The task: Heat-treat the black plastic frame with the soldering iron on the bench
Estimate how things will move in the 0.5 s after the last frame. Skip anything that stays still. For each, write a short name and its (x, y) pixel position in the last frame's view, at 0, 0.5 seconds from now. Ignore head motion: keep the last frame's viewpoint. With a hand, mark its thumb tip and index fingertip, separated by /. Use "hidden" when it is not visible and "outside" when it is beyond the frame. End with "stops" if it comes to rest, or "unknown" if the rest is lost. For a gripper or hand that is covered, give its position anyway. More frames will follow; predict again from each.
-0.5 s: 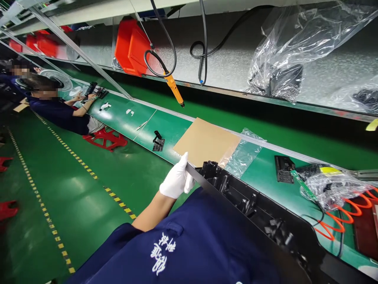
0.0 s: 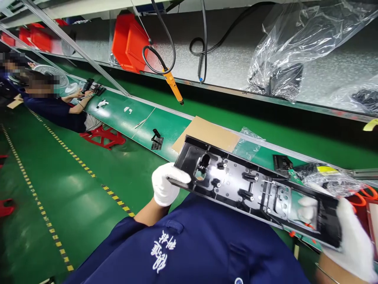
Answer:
black plastic frame: (254, 190) (235, 183)
left hand: (158, 180)/(185, 180) (200, 232)/(218, 203)

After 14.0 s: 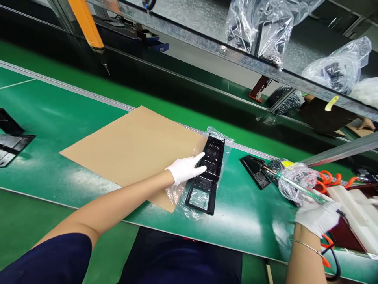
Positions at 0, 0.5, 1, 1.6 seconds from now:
green-handled soldering iron: hidden (309, 197) (314, 207) (321, 219)

